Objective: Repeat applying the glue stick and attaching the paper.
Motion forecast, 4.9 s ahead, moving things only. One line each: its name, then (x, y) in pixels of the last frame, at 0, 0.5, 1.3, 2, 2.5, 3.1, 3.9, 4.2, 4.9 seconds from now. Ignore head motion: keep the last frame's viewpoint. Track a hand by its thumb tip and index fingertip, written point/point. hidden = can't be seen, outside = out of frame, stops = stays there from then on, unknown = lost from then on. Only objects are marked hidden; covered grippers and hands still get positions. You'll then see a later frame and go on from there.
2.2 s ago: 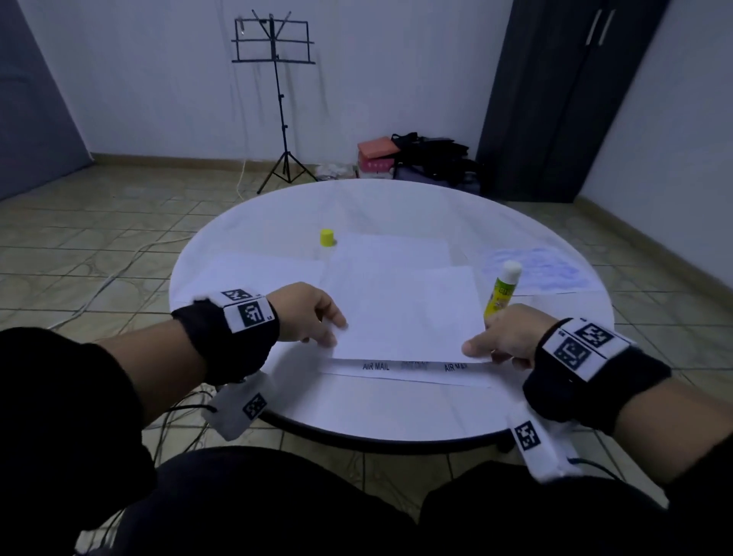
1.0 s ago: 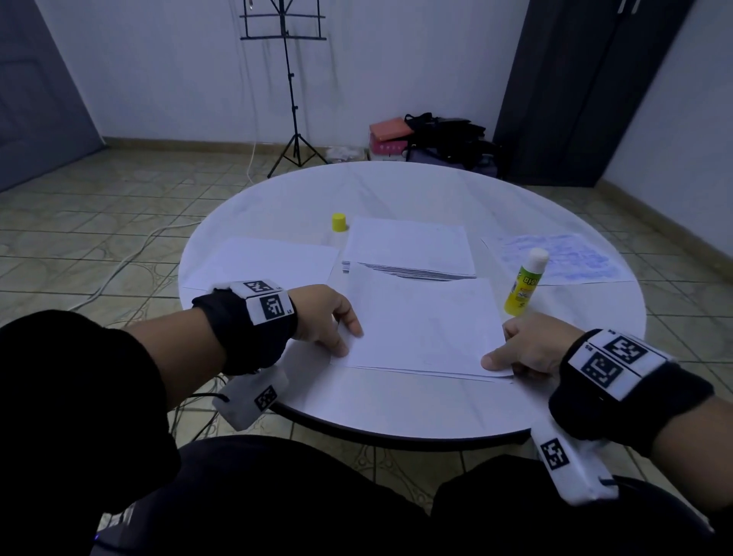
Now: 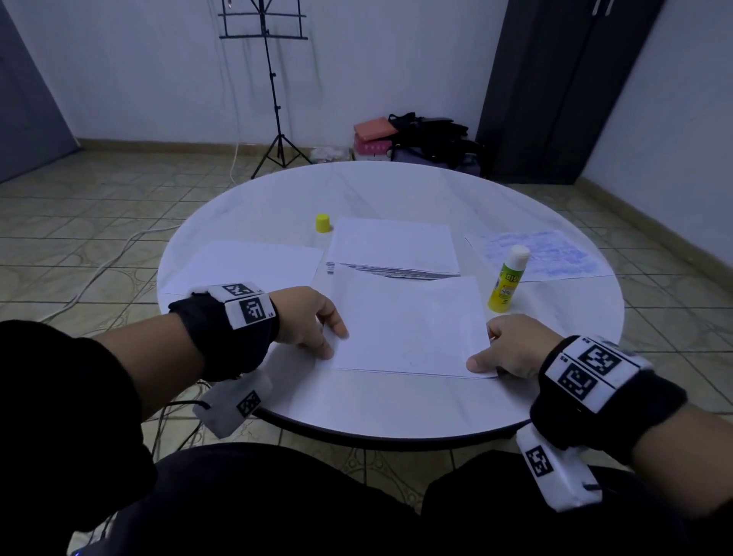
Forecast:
blank white paper sheet: (408, 323) (405, 329) (406, 334) (377, 331) (400, 341) (386, 335) (388, 243) (387, 256) (396, 248)
left hand: (331, 352)/(345, 334) (330, 353)/(341, 330) (396, 377)/(391, 323) (326, 373)/(346, 285) (328, 373)/(344, 291) (357, 320)/(340, 262) (336, 238)/(342, 215) (359, 271)/(344, 257) (384, 280)/(370, 269)
right hand: (467, 367)/(488, 355) (471, 368)/(482, 299) (479, 372)/(469, 326) (344, 363)/(339, 322) (482, 381)/(459, 322) (481, 389)/(452, 312) (432, 255)/(455, 234) (416, 271)/(434, 252) (416, 321)/(438, 307)

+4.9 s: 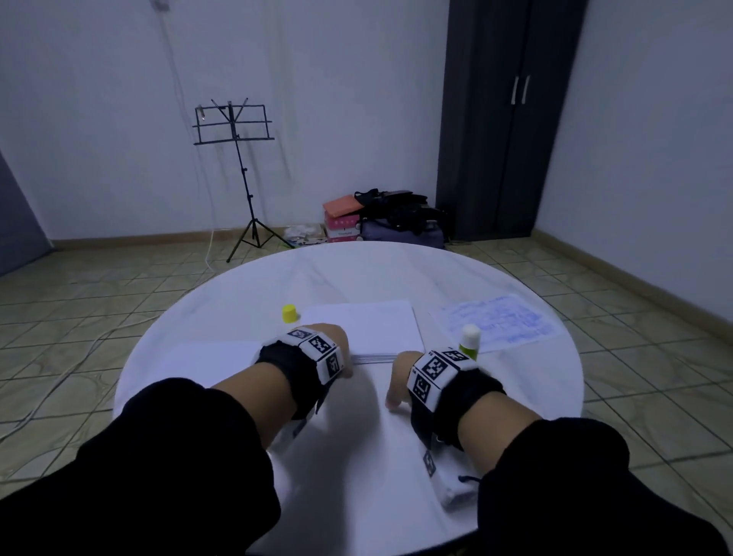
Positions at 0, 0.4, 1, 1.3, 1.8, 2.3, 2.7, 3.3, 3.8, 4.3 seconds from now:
yellow glue stick: (470, 346) (470, 346) (470, 346) (470, 346) (472, 355) (439, 375) (380, 352) (334, 363) (381, 360) (287, 421)
paper with blue scribbles: (495, 322) (495, 322) (497, 319) (497, 314) (463, 298) (388, 409) (365, 421) (343, 430) (358, 430) (334, 451)
left hand: (350, 369)/(334, 362) (417, 343)/(394, 330) (460, 335)/(432, 285) (451, 325)/(445, 276) (411, 296)/(418, 284) (313, 386)/(336, 376) (313, 467)/(316, 426) (308, 466)/(322, 416) (308, 467)/(318, 412) (301, 473)/(318, 395)
right hand: (385, 411)/(404, 395) (497, 417)/(510, 406) (500, 347)/(491, 343) (495, 352)/(490, 345) (456, 376)/(456, 352) (419, 378)/(427, 383) (376, 360)/(389, 346) (326, 354)/(348, 358) (374, 356)/(392, 359) (279, 411)/(301, 415)

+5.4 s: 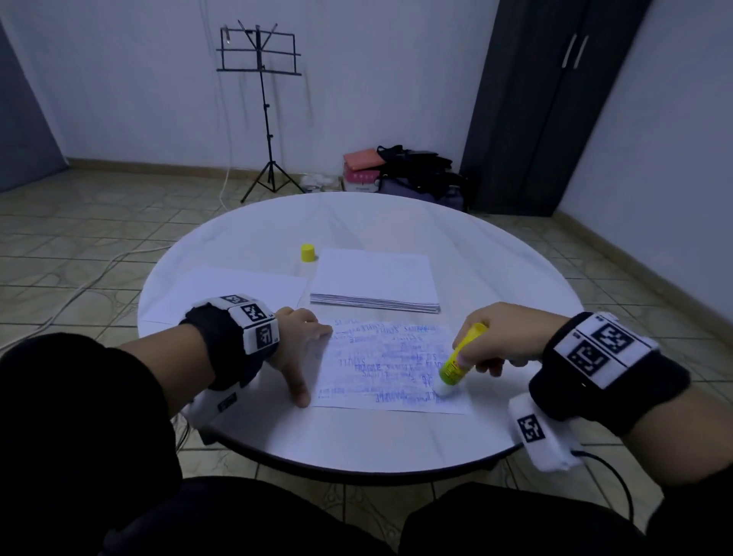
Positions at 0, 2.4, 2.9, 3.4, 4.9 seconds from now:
yellow glue stick: (458, 361) (498, 311) stops
paper with blue scribbles: (387, 365) (301, 357) (301, 357) (301, 357) hidden
blank white paper sheet: (227, 291) (223, 286) (282, 239) (388, 338) (384, 355)
left hand: (309, 401)/(326, 332) (193, 283)/(177, 286) (226, 259)/(235, 239) (312, 351)/(330, 347) (309, 378)/(321, 365)
right hand: (458, 369)/(465, 361) (255, 320)/(256, 316) (335, 293)/(353, 280) (444, 379)/(462, 375) (458, 397)/(471, 380)

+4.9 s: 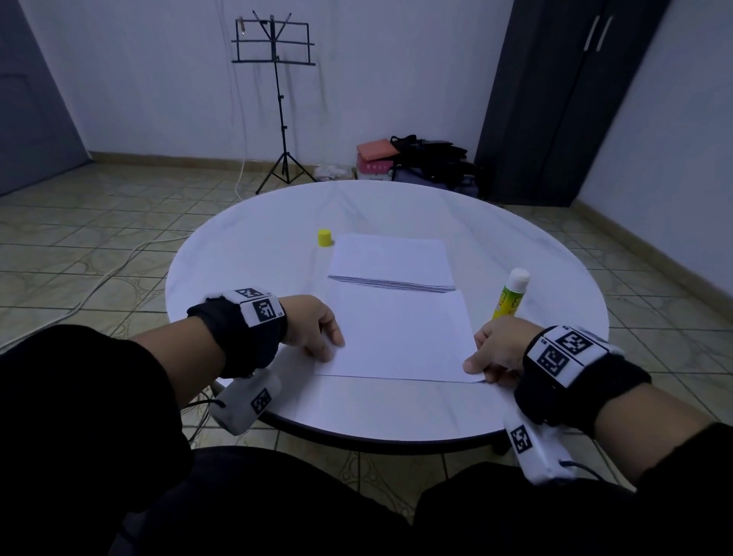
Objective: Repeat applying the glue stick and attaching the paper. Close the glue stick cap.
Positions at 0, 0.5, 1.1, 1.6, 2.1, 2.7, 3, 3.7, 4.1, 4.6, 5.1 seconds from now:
yellow glue stick: (511, 296) (511, 296) (511, 296) (511, 296) (511, 296) (511, 296) (511, 296) (511, 296) (511, 296) (500, 297) (408, 233)
blank white paper sheet: (401, 332) (398, 334) (406, 329) (405, 329) (402, 334) (392, 250) (387, 234) (413, 235) stops
left hand: (328, 355)/(339, 343) (336, 338)/(343, 317) (350, 368)/(362, 299) (322, 373)/(339, 284) (338, 324)/(337, 274) (321, 256)/(332, 238) (361, 271)/(342, 236) (354, 306)/(328, 283) (432, 295)/(420, 274) (514, 294)/(508, 293) (406, 223)/(416, 223)
right hand: (473, 375)/(486, 359) (464, 361)/(468, 337) (455, 373)/(437, 314) (474, 383)/(456, 337) (472, 383)/(452, 334) (423, 288)/(443, 263) (403, 277)/(426, 253) (442, 282)/(447, 278) (447, 342)/(470, 337) (499, 310)/(508, 333) (431, 242)/(421, 257)

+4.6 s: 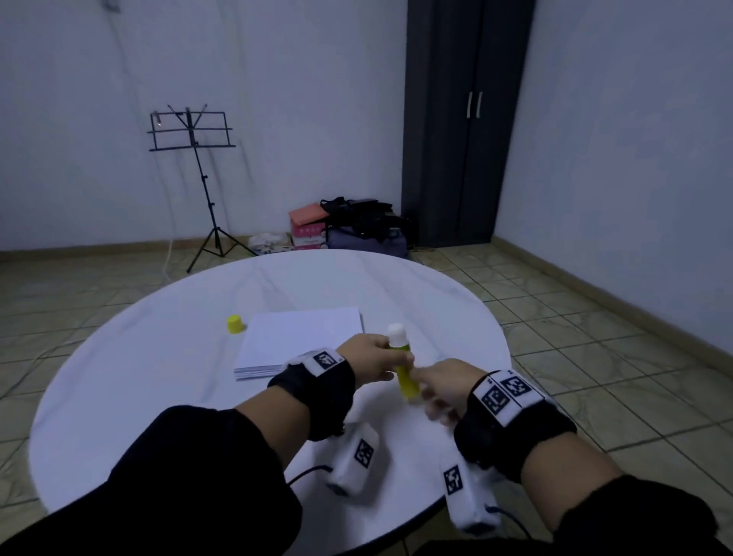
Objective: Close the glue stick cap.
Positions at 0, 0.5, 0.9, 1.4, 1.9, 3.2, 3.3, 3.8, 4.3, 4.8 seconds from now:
yellow glue stick: (403, 362) (301, 317) (272, 315) (254, 309) (237, 303) (211, 360) (228, 364) (297, 378) (297, 372) (297, 369)
yellow glue cap: (235, 323) (235, 323) (235, 323) hidden hidden (219, 309) (235, 305) (295, 338) stops
left hand: (412, 360)/(408, 359) (294, 308)/(303, 308) (264, 298)/(272, 301) (239, 294)/(251, 293) (221, 288)/(235, 286) (213, 351)/(216, 343) (228, 360)/(232, 346) (303, 386)/(304, 371) stops
right hand: (402, 378)/(414, 399) (320, 324)/(313, 340) (291, 313)/(289, 333) (263, 326)/(275, 322) (243, 313)/(253, 322) (218, 302)/(214, 290) (234, 301)/(236, 290) (303, 338)/(285, 321) (292, 344)/(276, 321) (283, 342)/(288, 325)

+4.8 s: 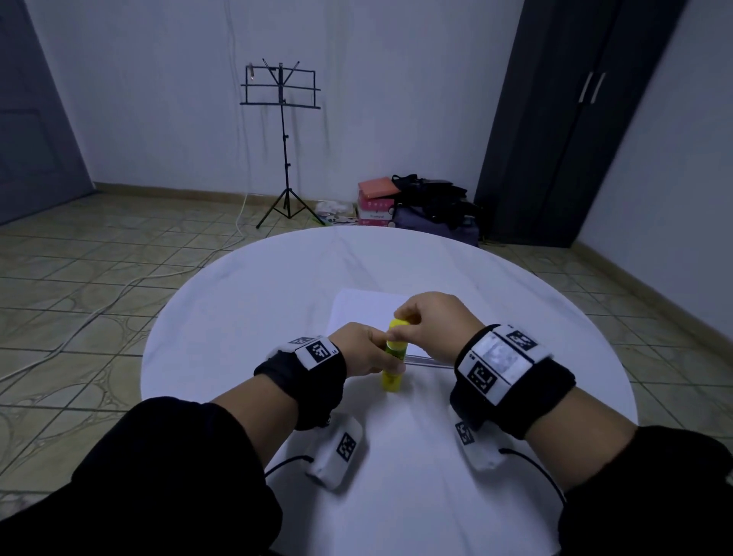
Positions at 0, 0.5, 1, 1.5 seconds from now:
right hand: (391, 330)/(394, 312) (400, 327)/(388, 311) (397, 331)/(388, 315) (399, 340)/(383, 301)

